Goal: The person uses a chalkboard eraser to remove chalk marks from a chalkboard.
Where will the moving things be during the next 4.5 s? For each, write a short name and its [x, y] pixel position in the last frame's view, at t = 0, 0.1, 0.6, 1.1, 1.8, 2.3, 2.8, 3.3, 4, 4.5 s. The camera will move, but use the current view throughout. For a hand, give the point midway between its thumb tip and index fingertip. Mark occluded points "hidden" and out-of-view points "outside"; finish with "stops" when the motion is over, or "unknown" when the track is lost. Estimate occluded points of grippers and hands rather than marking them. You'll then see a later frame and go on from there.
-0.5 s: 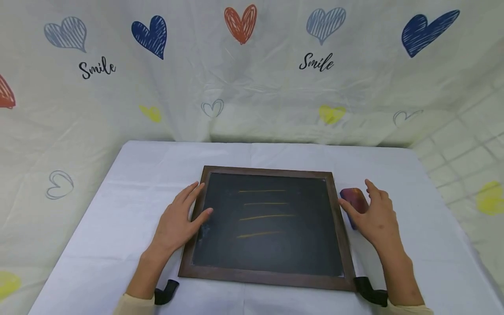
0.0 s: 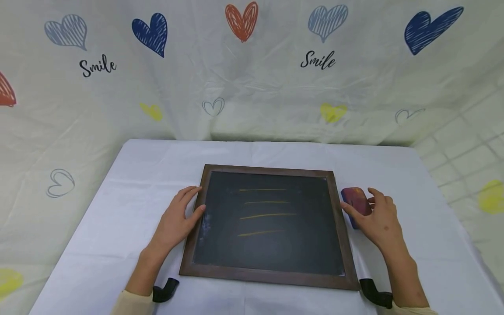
blue chalkboard eraser with reddish felt: [356, 204] [356, 204] [357, 204] [362, 202] [361, 198] [355, 195] [353, 190] [340, 188] [326, 187] [321, 188]
right hand: [364, 198] [364, 200] [365, 204] [371, 202] [365, 194] [363, 183] [359, 179] [343, 185] [326, 186] [320, 190]

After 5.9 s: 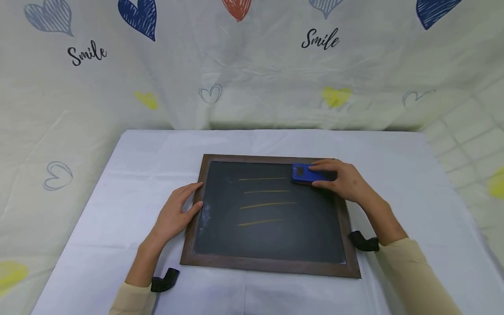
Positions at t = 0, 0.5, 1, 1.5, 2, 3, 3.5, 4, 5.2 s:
blue chalkboard eraser with reddish felt: [311, 175] [301, 173] [285, 174] [267, 175] [247, 176] [246, 177] [263, 174] [289, 174] [311, 181]
right hand: [319, 176] [308, 174] [291, 176] [272, 177] [251, 177] [252, 179] [270, 178] [296, 177] [319, 183]

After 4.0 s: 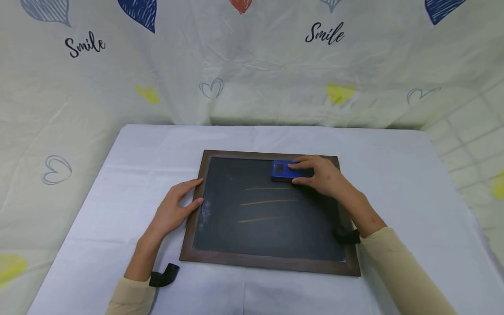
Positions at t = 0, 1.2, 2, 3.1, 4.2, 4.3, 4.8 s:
blue chalkboard eraser with reddish felt: [291, 171] [313, 179] [311, 184] [285, 183] [258, 183] [254, 183] [245, 184]
right hand: [298, 174] [321, 181] [319, 185] [293, 185] [263, 185] [260, 186] [250, 186]

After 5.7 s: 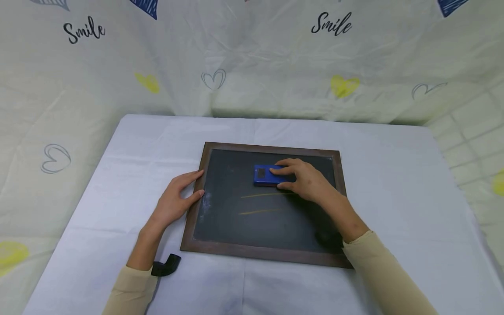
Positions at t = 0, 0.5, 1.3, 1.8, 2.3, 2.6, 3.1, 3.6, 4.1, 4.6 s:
blue chalkboard eraser with reddish felt: [273, 176] [303, 175] [313, 179] [320, 186] [321, 191] [315, 192] [309, 192] [301, 190] [285, 188] [263, 190]
right hand: [281, 178] [312, 178] [322, 182] [329, 190] [329, 194] [323, 196] [317, 195] [309, 193] [292, 191] [270, 193]

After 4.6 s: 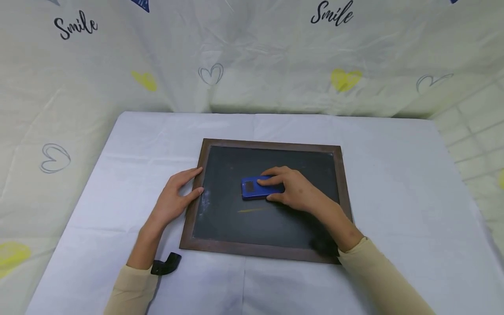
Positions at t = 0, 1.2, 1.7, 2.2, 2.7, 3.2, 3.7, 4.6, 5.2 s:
blue chalkboard eraser with reddish felt: [262, 187] [248, 188] [277, 180] [303, 178] [309, 178] [312, 185] [318, 196] [318, 201] [310, 200]
right hand: [269, 190] [255, 192] [286, 182] [311, 180] [317, 181] [321, 188] [324, 200] [324, 205] [318, 204]

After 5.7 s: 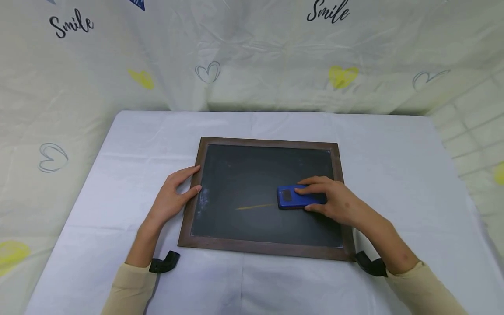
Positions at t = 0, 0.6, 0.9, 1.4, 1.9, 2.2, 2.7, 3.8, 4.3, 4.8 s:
blue chalkboard eraser with reddish felt: [300, 196] [286, 195] [277, 195] [257, 196] [234, 205] [233, 205] [241, 203] [293, 184] [299, 183] [308, 174]
right hand: [309, 200] [293, 198] [285, 198] [264, 199] [241, 207] [240, 208] [248, 206] [301, 188] [308, 185] [317, 174]

